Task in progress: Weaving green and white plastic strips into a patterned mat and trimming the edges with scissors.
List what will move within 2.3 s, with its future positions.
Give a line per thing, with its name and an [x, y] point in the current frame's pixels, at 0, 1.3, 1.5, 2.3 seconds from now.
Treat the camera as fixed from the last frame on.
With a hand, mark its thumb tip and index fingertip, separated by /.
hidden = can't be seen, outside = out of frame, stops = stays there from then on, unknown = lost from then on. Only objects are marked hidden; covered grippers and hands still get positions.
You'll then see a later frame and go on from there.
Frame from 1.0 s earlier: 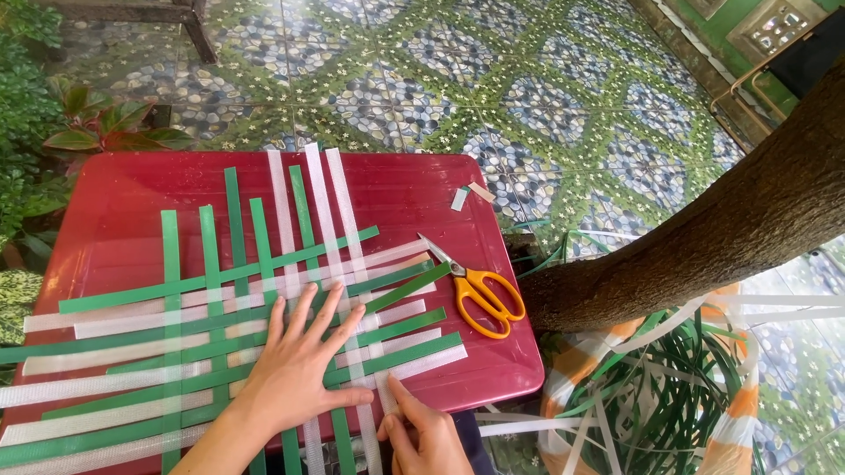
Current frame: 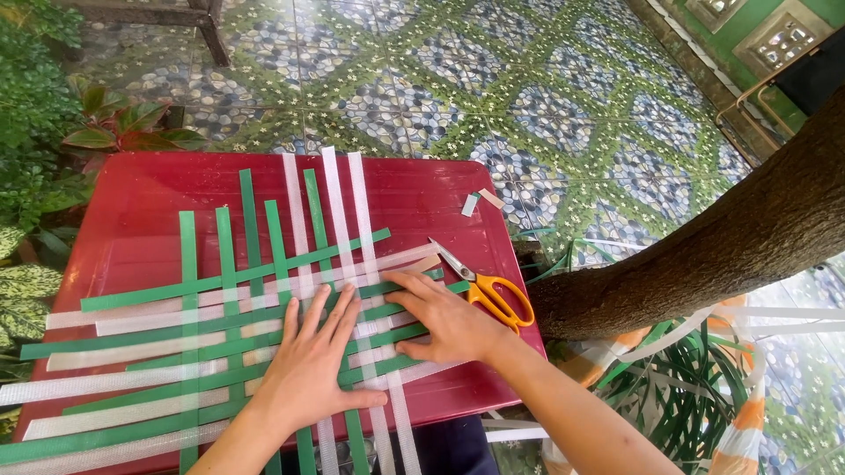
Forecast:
right hand: [396, 349]/[384, 302] [394, 351]/[377, 300] [393, 349]/[376, 299] [399, 342]/[370, 254]

